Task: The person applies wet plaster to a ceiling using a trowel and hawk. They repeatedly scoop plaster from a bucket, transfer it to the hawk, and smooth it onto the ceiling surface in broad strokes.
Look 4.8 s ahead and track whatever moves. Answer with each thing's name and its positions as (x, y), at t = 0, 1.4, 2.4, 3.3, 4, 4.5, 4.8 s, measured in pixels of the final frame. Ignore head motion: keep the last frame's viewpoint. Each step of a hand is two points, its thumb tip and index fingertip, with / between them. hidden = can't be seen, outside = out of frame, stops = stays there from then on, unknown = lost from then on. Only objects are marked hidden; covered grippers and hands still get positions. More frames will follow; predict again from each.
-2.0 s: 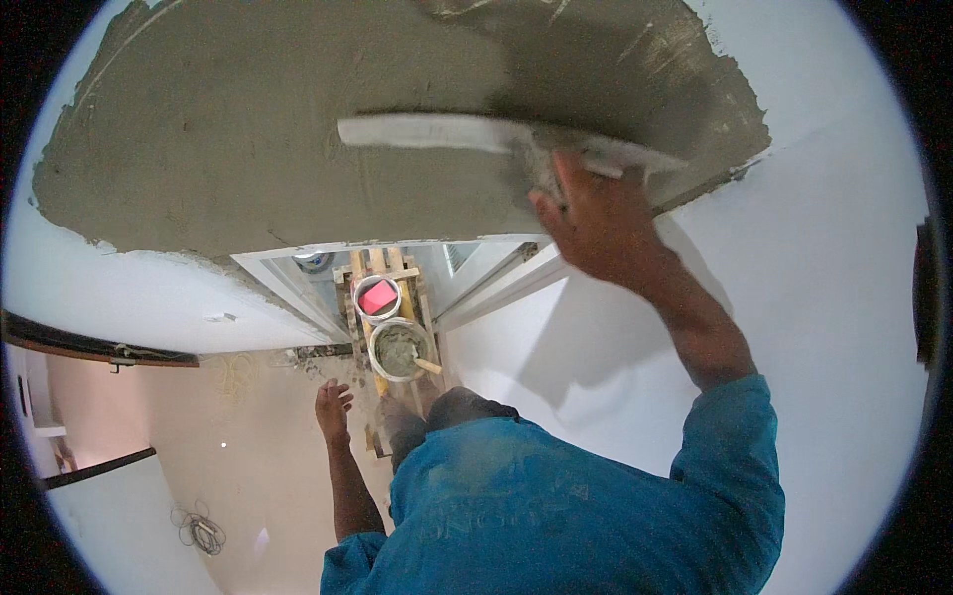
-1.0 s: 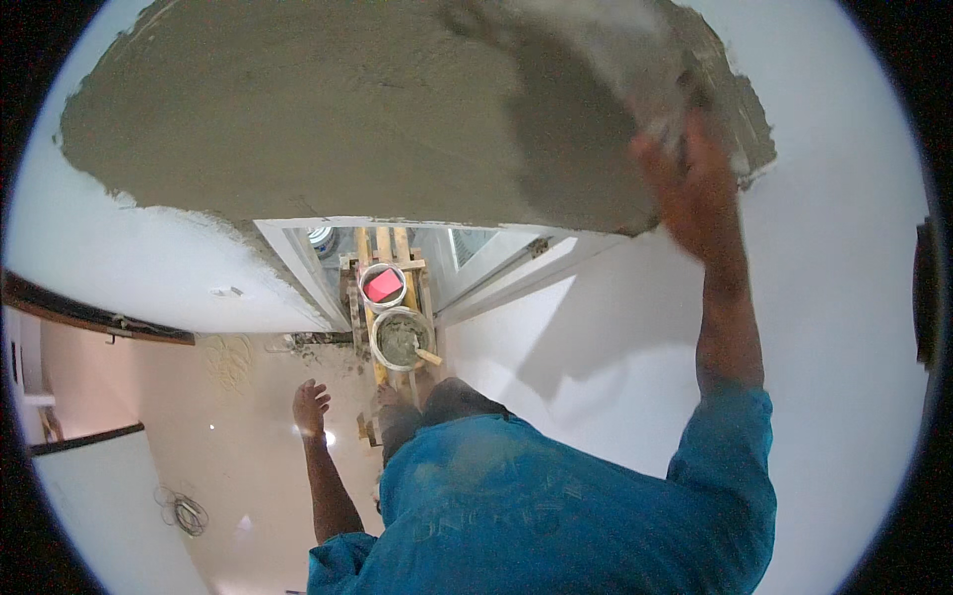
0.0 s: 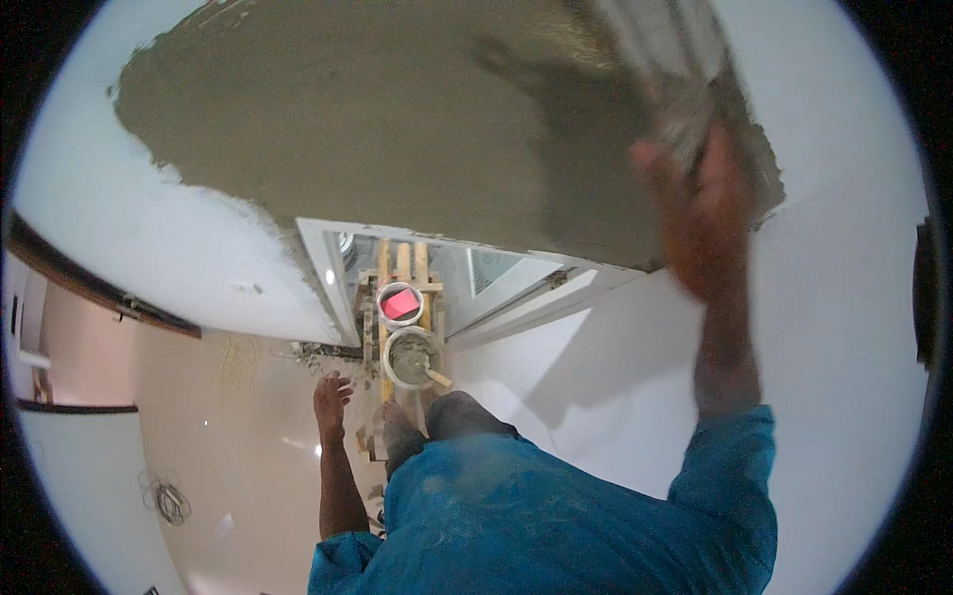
long rectangular plastering float: (677, 74) (403, 75) (303, 184) (284, 135) (342, 207) (279, 152) (308, 66)
left hand: (332, 375)/(341, 374) (341, 369)/(351, 371) (333, 401)/(343, 396) (329, 393)/(342, 388) (320, 410)/(331, 403) (322, 398)/(335, 391) (323, 388)/(335, 383)
right hand: (623, 148)/(656, 104) (405, 142)/(435, 108) (305, 223)/(318, 199) (288, 189)/(304, 156) (359, 257)/(372, 223) (275, 208)/(289, 184) (255, 134)/(290, 99)

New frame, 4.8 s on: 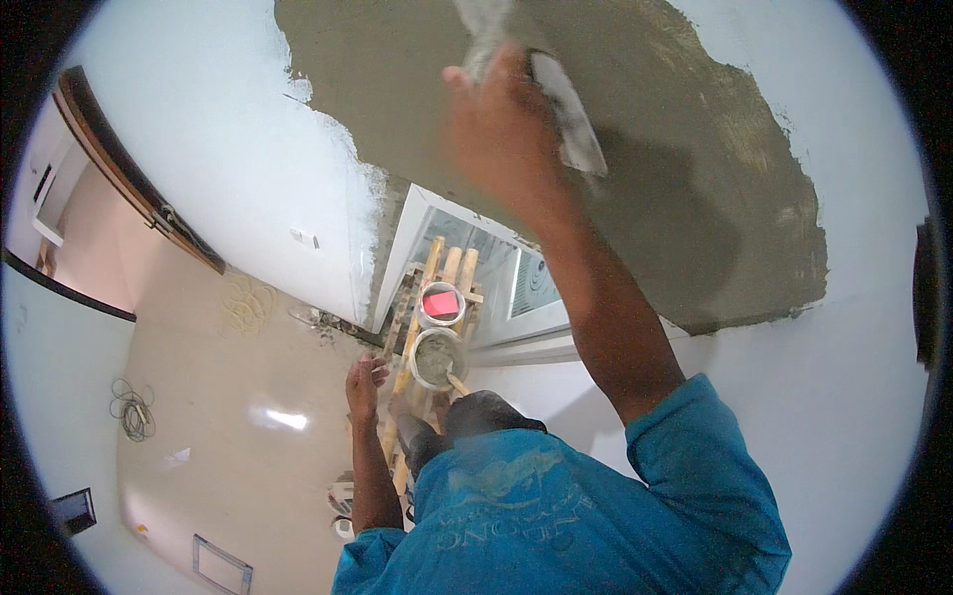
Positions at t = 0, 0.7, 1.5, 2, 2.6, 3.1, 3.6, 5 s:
long rectangular plastering float: (521, 52) (501, 215) (479, 207) (563, 127) (468, 178) (611, 85) (426, 352) (432, 395)
left hand: (364, 358)/(375, 357) (351, 387)/(362, 385) (346, 389)/(357, 387) (353, 377)/(364, 377) (348, 385)/(359, 383) (363, 349)/(375, 344) (435, 369)/(437, 362) (423, 385)/(421, 391)
right hand: (450, 86)/(487, 71) (496, 260)/(510, 237) (468, 245)/(486, 228) (534, 149)/(561, 138) (454, 221)/(472, 201) (567, 171)/(605, 155) (454, 399)/(447, 381) (471, 395)/(475, 388)

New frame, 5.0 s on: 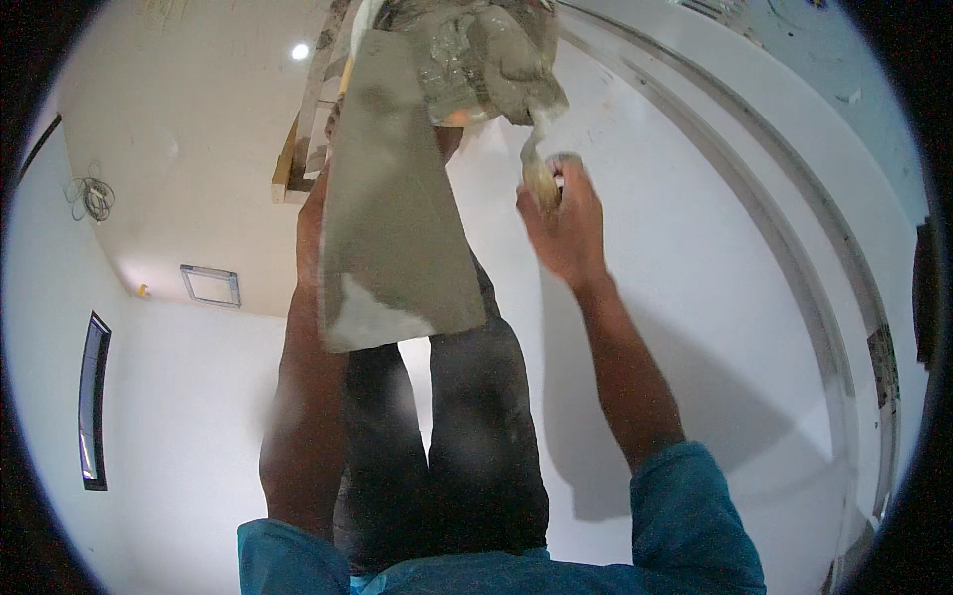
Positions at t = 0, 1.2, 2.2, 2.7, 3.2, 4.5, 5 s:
long rectangular plastering float: (393, 193) (350, 159) (356, 141) (343, 147) (333, 154) (328, 175) (338, 245)
wooden-handled scoop trowel: (529, 104) (459, 184) (437, 242) (427, 263) (400, 167) (498, 161) (451, 238)
left hand: (356, 172)/(367, 161) (351, 172)/(334, 139) (334, 161)/(319, 125) (321, 196)/(305, 163) (327, 189)/(313, 159) (332, 236)/(320, 216) (355, 239)/(343, 222)
right hand: (523, 184)/(544, 162) (552, 219)/(510, 254) (470, 275)/(481, 249) (464, 290)/(481, 272) (455, 238)/(470, 226) (504, 190)/(512, 180) (454, 301)/(467, 284)

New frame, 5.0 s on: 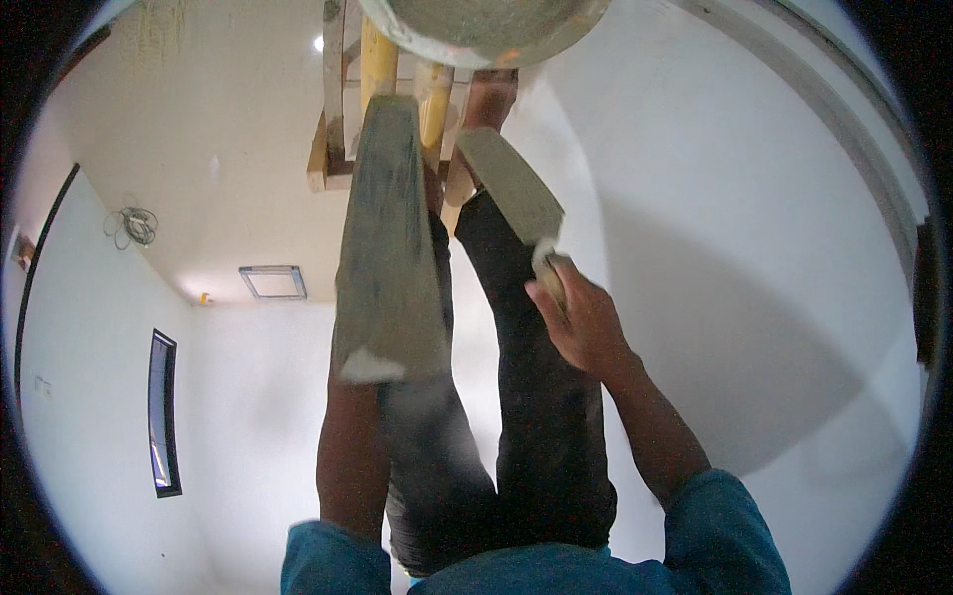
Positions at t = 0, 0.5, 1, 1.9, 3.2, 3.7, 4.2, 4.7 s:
long rectangular plastering float: (390, 231) (399, 166) (400, 167) (355, 193) (249, 190) (244, 86) (438, 7) (449, 15)
wooden-handled scoop trowel: (524, 205) (411, 117) (402, 114) (608, 40) outside outside (583, 37) outside
left hand: (409, 220)/(392, 203) (395, 150)/(381, 143) (396, 152)/(384, 147) (386, 124)/(373, 125) (234, 222)/(238, 197) (223, 102)/(245, 85) outside outside
right hand: (538, 282)/(550, 260) (434, 190)/(443, 164) (406, 165)/(416, 140) (622, 146)/(636, 132) (539, 17)/(555, 11) (602, 41)/(604, 41) (565, 206)/(594, 158) (695, 164)/(697, 115)

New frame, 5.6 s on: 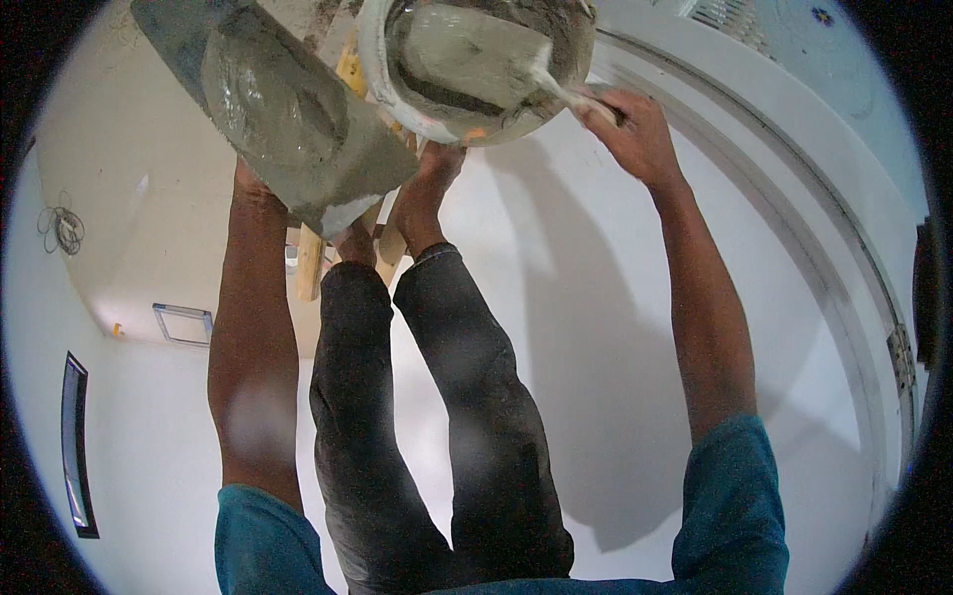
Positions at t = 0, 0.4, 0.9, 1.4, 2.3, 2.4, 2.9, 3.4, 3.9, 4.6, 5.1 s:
long rectangular plastering float: (268, 101) (322, 73) (382, 59) (324, 153) hidden hidden hidden hidden hidden hidden hidden
wooden-handled scoop trowel: (503, 62) (554, 129) (613, 143) (524, 100) (491, 86) (489, 85) (471, 79) stops
left hand: (252, 76)/(287, 52) (285, 36)/(323, 11) (321, 15)/outside (243, 119)/(290, 63) unknown
right hand: (580, 111)/(581, 94) (610, 280)/(616, 237) (653, 315)/(630, 268) (570, 159)/(574, 133) unknown

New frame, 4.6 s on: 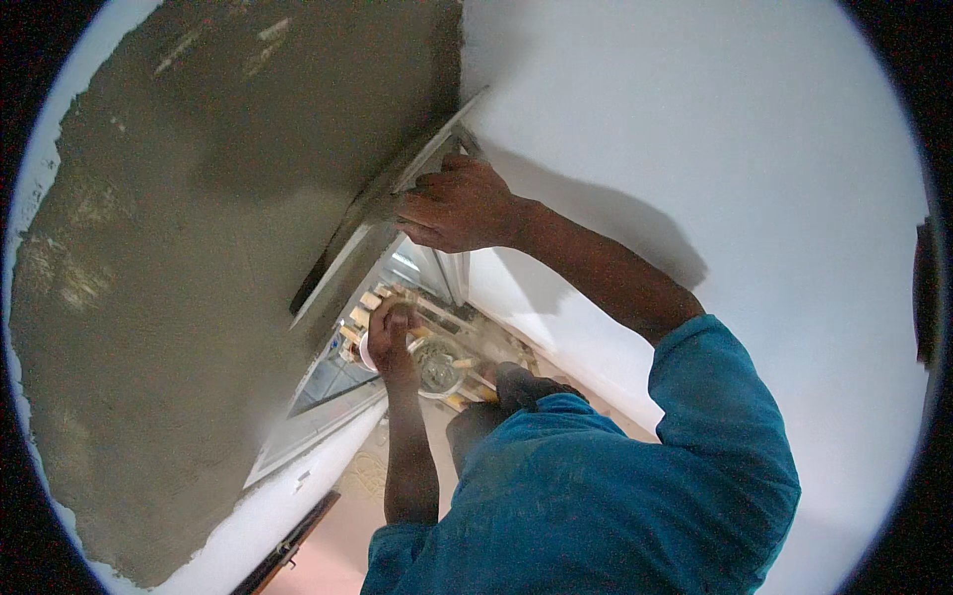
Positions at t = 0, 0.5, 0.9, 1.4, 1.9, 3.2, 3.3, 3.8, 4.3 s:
long rectangular plastering float: (387, 201) (278, 88) (131, 45) (422, 238) (397, 213) hidden hidden (309, 314) (109, 362)
left hand: (401, 314)/(396, 300) (373, 379)/(375, 367) (358, 387)/(364, 378) (387, 415)/(396, 408) (388, 419)/(395, 411) (383, 404)/(392, 396) (382, 408)/(391, 398) (387, 439)/(397, 428) (385, 445)/(395, 437)
right hand: (404, 223)/(399, 198) (320, 106)/(319, 39) outside (433, 260)/(423, 236) (421, 234)/(429, 209) outside outside (338, 346)/(301, 318) (158, 368)/(128, 321)

